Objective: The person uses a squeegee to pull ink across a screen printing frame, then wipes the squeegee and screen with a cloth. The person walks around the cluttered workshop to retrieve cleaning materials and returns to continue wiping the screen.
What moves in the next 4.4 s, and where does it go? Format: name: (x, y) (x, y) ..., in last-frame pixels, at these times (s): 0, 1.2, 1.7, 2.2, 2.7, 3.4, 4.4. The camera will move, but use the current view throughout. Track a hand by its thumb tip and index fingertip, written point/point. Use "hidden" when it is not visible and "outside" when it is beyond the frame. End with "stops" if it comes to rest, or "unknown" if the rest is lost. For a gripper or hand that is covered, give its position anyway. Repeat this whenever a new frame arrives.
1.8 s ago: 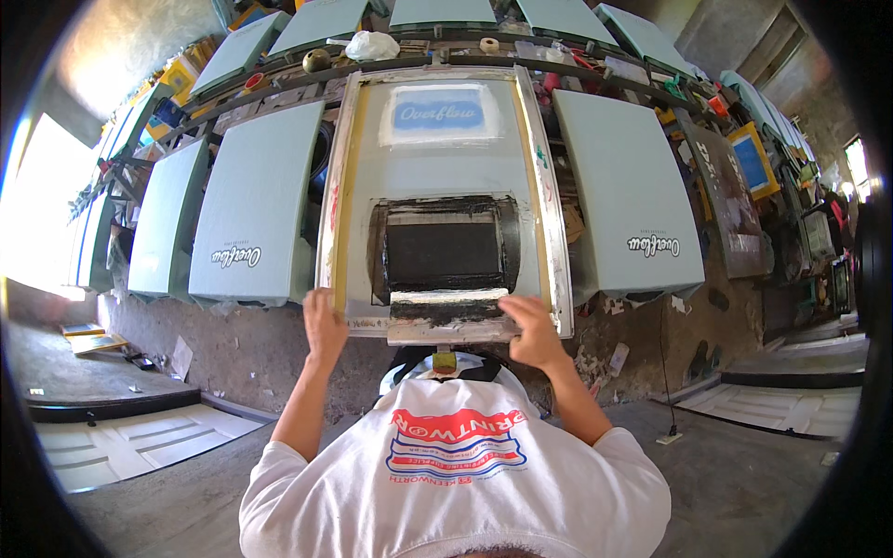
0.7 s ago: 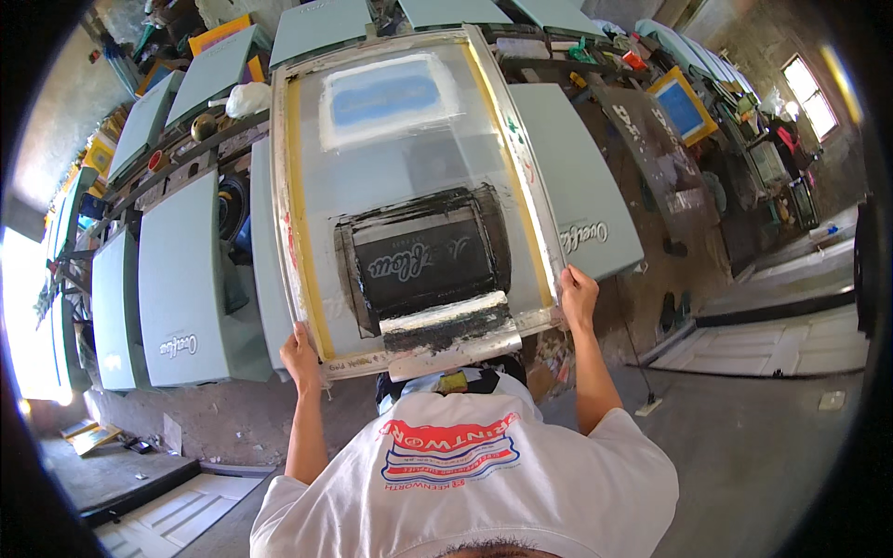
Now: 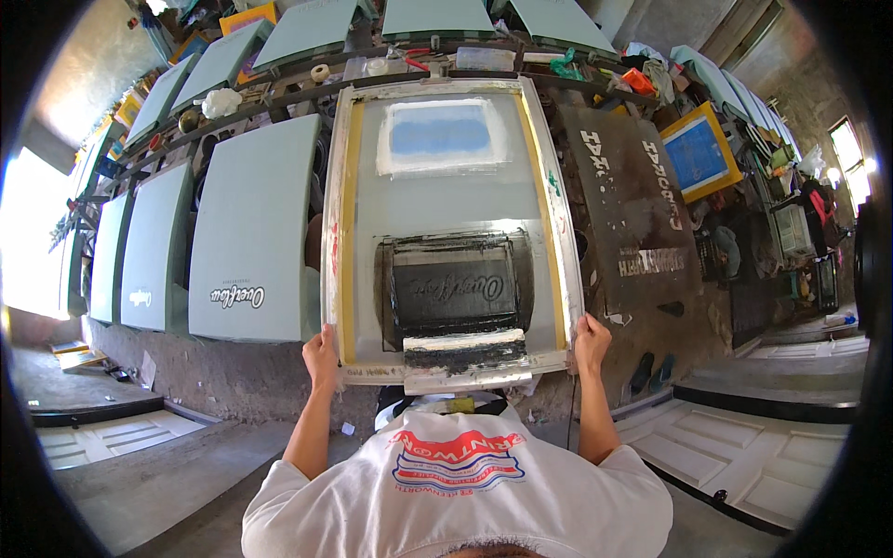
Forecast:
metal-handled squeegee: (466, 363) (466, 363) (466, 363) (458, 339) (448, 242) (434, 242) (452, 347)
left hand: (326, 324)/(327, 350) (328, 316)/(331, 337) (354, 347)/(349, 336) (409, 358)/(420, 336) (393, 255)/(401, 240) (380, 253)/(388, 239) (403, 361)/(408, 344)
right hand: (583, 318)/(586, 315) (577, 311)/(579, 305) (515, 366)/(509, 339) (510, 341)/(503, 321) (502, 247)/(499, 240) (485, 245)/(485, 239) (502, 342)/(496, 327)

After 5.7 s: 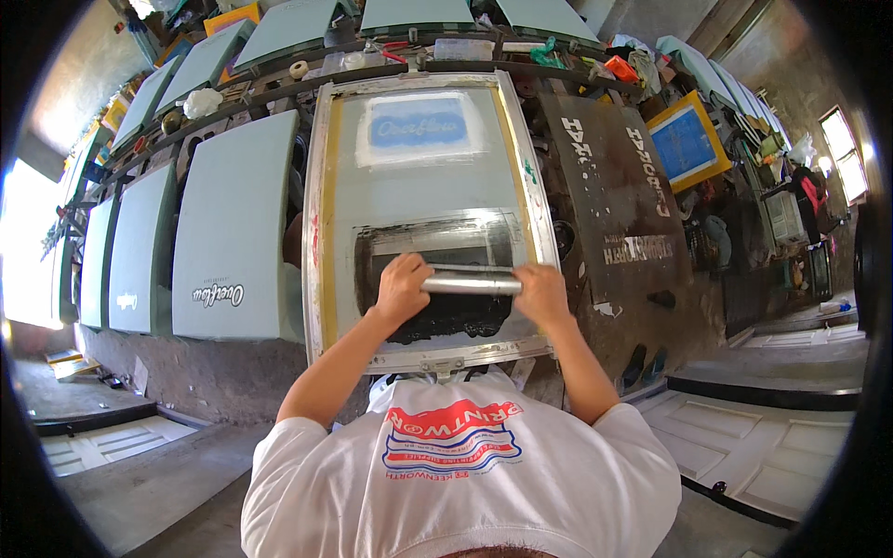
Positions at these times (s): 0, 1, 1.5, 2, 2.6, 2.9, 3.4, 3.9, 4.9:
aluminum screen printing frame: (428, 215) (428, 215) (428, 215) (428, 215) (428, 215) (428, 215) (428, 215) (429, 215) (494, 234)
metal-handled squeegee: (469, 282) (425, 270) (402, 277) (438, 243) (428, 235) (442, 339) (492, 320) stops
left hand: (421, 287)/(430, 273) (374, 283)/(383, 267) (356, 295)/(360, 277) (393, 254)/(397, 239) (381, 249)/(387, 236) (394, 349)/(398, 334) (334, 343)/(336, 324) (313, 311)/(317, 326) (304, 284)/(306, 301)
right hand: (523, 290)/(517, 276) (480, 277)/(474, 263) (456, 276)/(450, 267) (491, 248)/(485, 236) (481, 232)/(476, 228) (495, 336)/(486, 319) (526, 343)/(524, 313) (566, 292)/(564, 300) (570, 388)/(572, 379)

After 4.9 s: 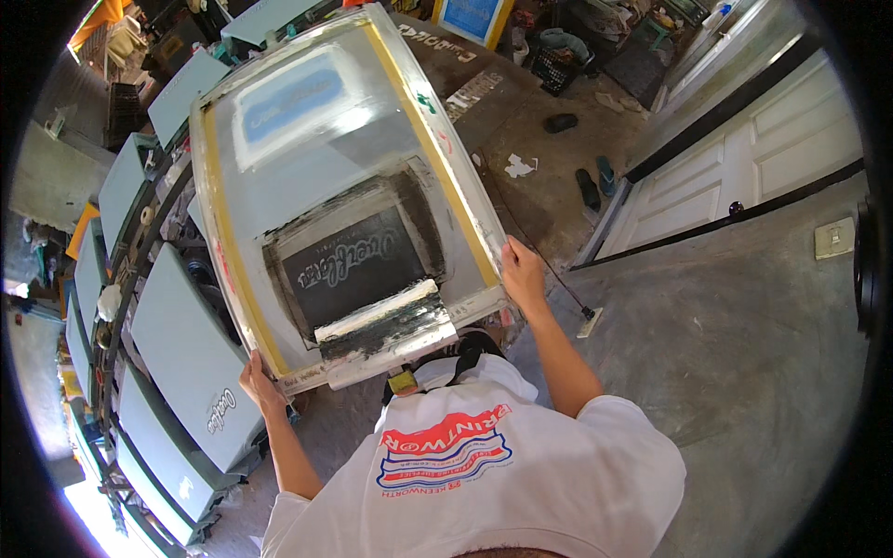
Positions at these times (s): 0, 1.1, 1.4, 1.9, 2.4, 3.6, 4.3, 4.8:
aluminum screen printing frame: (339, 193) (325, 154) (324, 164) (322, 175) (324, 185) (301, 163) stops
left hand: (254, 351)/(266, 362) (286, 296)/(296, 298) (294, 312)/(308, 316) (295, 320)/(309, 328) (288, 333)/(283, 333) (413, 144)/(405, 141) (338, 14)/(334, 12) outside
right hand: (503, 247)/(502, 239) (474, 153)/(478, 142) (478, 162)/(482, 151) (486, 176)/(488, 170) (538, 140)/(532, 146) (532, 99)/(531, 105) (469, 38)/(470, 42) outside

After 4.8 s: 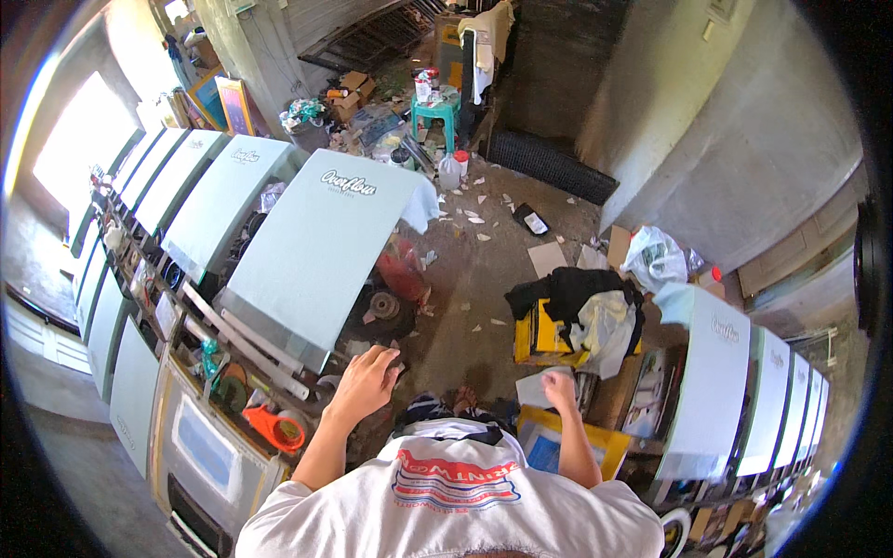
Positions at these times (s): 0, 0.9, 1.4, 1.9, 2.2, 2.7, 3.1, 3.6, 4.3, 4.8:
light blue cloth: hidden hidden (424, 82) (424, 82) (423, 81) (416, 108) (430, 113) (531, 216) (498, 424) outside
pink and green rag bundle: hidden hidden hidden hidden (444, 105) (437, 120) (441, 140) (489, 208) (407, 410) (340, 526)
left hand: (395, 374)/(397, 355) (425, 136)/(424, 132) (421, 111)/(422, 110) (417, 86)/(416, 83) (425, 82)/(425, 77) (416, 103)/(414, 108) (435, 107)/(426, 113) (534, 209)/(527, 223) (505, 421)/(498, 438) outside
right hand: (542, 377)/(542, 378) (505, 160)/(505, 165) (449, 106)/(450, 108) (437, 110)/(435, 102) (440, 107)/(441, 103) (443, 119)/(434, 120) (446, 136)/(440, 145) (493, 197)/(494, 211) (413, 398)/(412, 419) (345, 522)/(339, 533)

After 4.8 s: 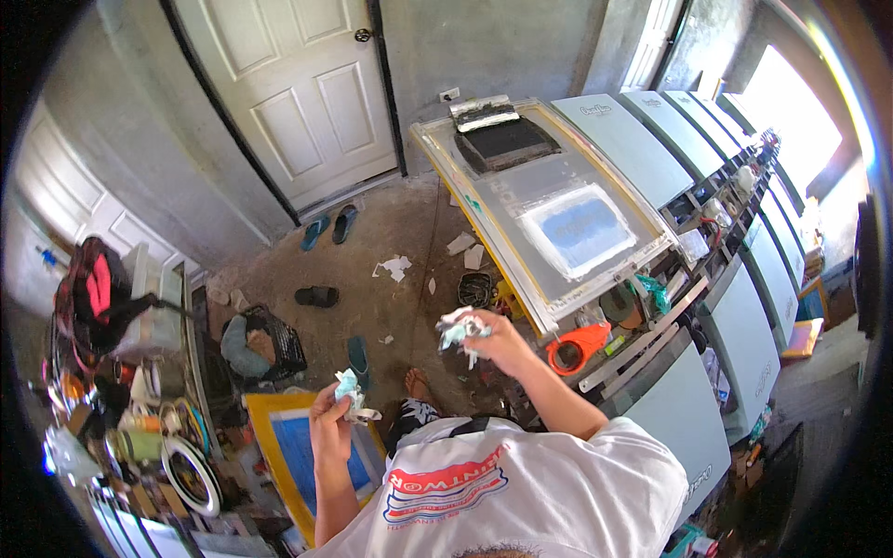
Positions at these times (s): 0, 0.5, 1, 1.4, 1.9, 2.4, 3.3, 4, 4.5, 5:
light blue cloth: (350, 393) (355, 249) (422, 144) (481, 140) (493, 151) (495, 157) (488, 173) (508, 159) (523, 149) (492, 162)
pink and green rag bundle: (462, 332) (486, 190) (483, 189) (487, 200) stops
left hand: (346, 399)/(342, 382) (349, 244)/(354, 232) (419, 138)/(426, 133) (480, 139)/(486, 138) (437, 141)/(443, 131) (414, 144)/(418, 136) stops
right hand: (464, 343)/(456, 325) (484, 200)/(489, 182) (480, 202)/(487, 185) (477, 144)/(486, 130) (490, 162)/(489, 147) (506, 171)/(494, 159) (494, 182)/(485, 171) (502, 178)/(493, 163) (519, 170)/(508, 151) (505, 174)/(490, 162)

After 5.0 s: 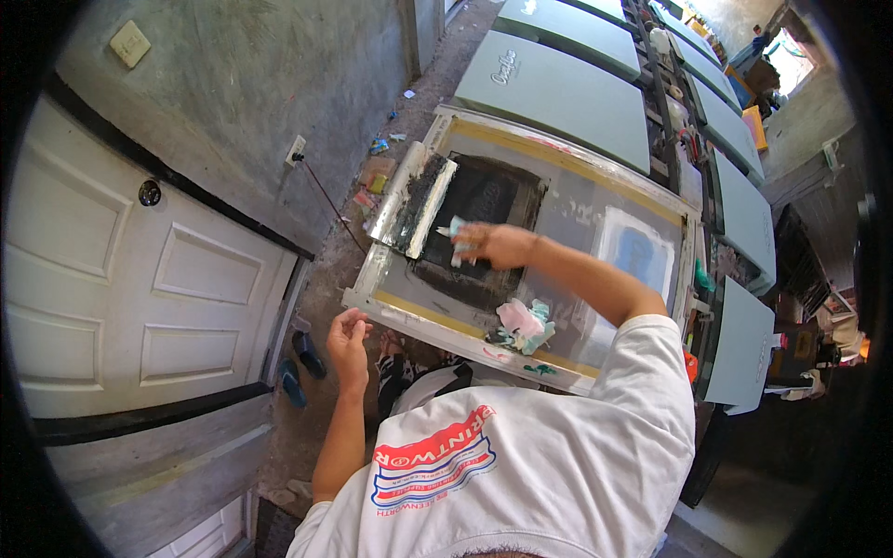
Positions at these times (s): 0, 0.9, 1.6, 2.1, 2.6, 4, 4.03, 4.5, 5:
light blue cloth: (458, 240) (473, 269) (471, 258) (464, 201) (471, 207) (554, 459) (558, 464) (612, 529) (627, 533)
left hand: (361, 322)/(359, 310) (358, 340)/(356, 328) (353, 355)/(350, 345) (361, 355)/(358, 344) (365, 360)/(363, 350) (502, 399)/(509, 392) (512, 405)/(519, 399) (617, 490)/(619, 488) (658, 507)/(658, 500)
right hand: (489, 247)/(460, 244) (503, 277)/(475, 267) (509, 262)/(479, 257) (482, 235)/(456, 220) (489, 239)/(462, 229) (551, 470)/(565, 451) (553, 475)/(569, 456) (603, 536)/(621, 525) (623, 539)/(636, 530)

